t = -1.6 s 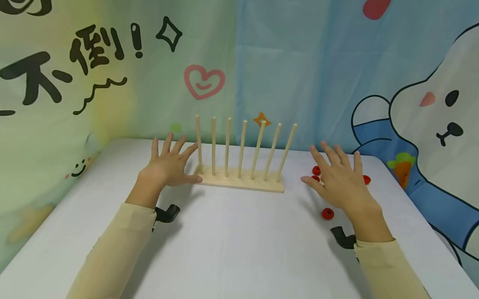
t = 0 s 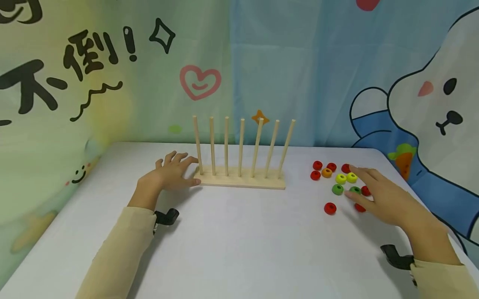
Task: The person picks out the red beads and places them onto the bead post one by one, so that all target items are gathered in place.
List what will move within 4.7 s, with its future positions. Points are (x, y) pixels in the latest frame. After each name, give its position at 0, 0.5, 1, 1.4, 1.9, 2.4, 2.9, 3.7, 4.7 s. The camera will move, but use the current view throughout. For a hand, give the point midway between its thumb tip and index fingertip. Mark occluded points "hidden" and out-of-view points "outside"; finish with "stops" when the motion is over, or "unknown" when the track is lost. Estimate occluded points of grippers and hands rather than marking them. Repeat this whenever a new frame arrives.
red bead: (360, 207) (360, 207) (360, 207) (360, 207) (361, 207) (361, 207) (363, 207) (354, 196) (328, 179)
right hand: (349, 182) (355, 195) (356, 208) (355, 210) (358, 210) (358, 207) (358, 206) (349, 196) (323, 181)

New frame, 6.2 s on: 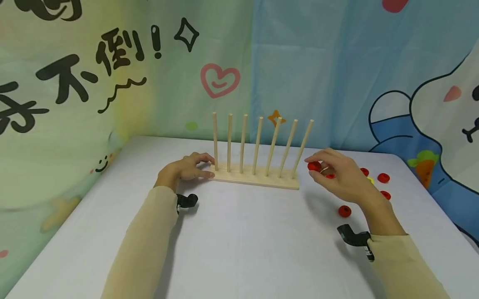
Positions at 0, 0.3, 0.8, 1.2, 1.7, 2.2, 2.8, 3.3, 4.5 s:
red bead: (314, 166) (315, 163) (309, 159) (301, 157) (288, 149) (271, 146) (243, 133) (225, 121) (217, 163)
right hand: (313, 168) (312, 165) (305, 161) (297, 160) (284, 153) (270, 150) (244, 137) (229, 124) (220, 113)

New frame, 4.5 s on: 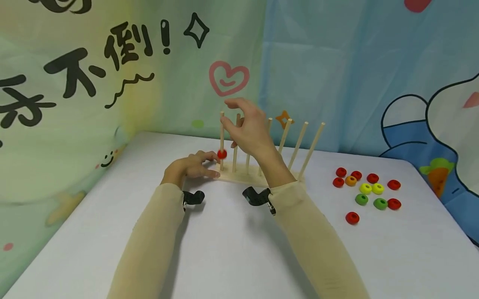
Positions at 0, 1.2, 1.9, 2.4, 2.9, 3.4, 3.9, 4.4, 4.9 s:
right hand: (228, 113) (271, 154) (313, 172) (325, 179) (331, 194) (340, 203) (351, 209) (351, 215) (353, 217)

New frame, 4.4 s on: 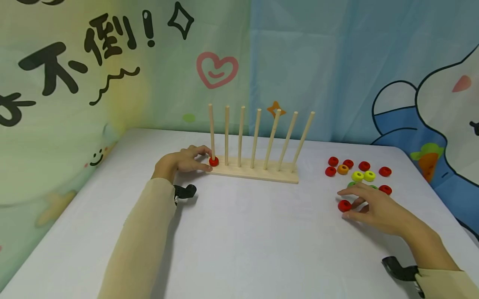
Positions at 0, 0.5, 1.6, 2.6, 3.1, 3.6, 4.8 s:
red bead: (344, 206) (344, 207) (334, 187) (316, 179) (309, 177) (299, 173) (271, 161)
right hand: (342, 205) (344, 206) (328, 189) (316, 181) (309, 179) (299, 175) (272, 163)

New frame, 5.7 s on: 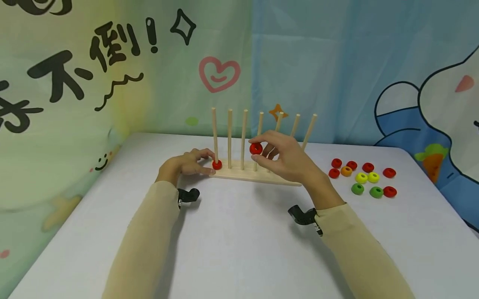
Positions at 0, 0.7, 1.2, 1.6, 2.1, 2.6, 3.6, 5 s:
red bead: (256, 149) (233, 127) (218, 112) (215, 109) (216, 160) stops
right hand: (257, 152) (234, 130) (218, 114) (216, 109) (214, 108) (221, 118) (270, 151) (308, 161)

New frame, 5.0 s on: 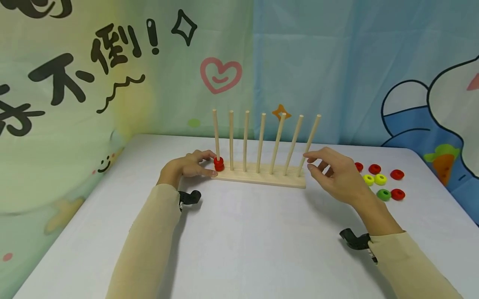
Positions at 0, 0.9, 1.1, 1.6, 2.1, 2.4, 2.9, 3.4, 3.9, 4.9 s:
red bead: (338, 175) (338, 175) (338, 175) (338, 175) (338, 175) (338, 175) (338, 179) (337, 186) (339, 183) (320, 173)
right hand: (311, 163) (329, 168) (332, 169) (341, 171) (342, 176) (339, 181) (340, 183) (337, 187) (336, 182) (320, 175)

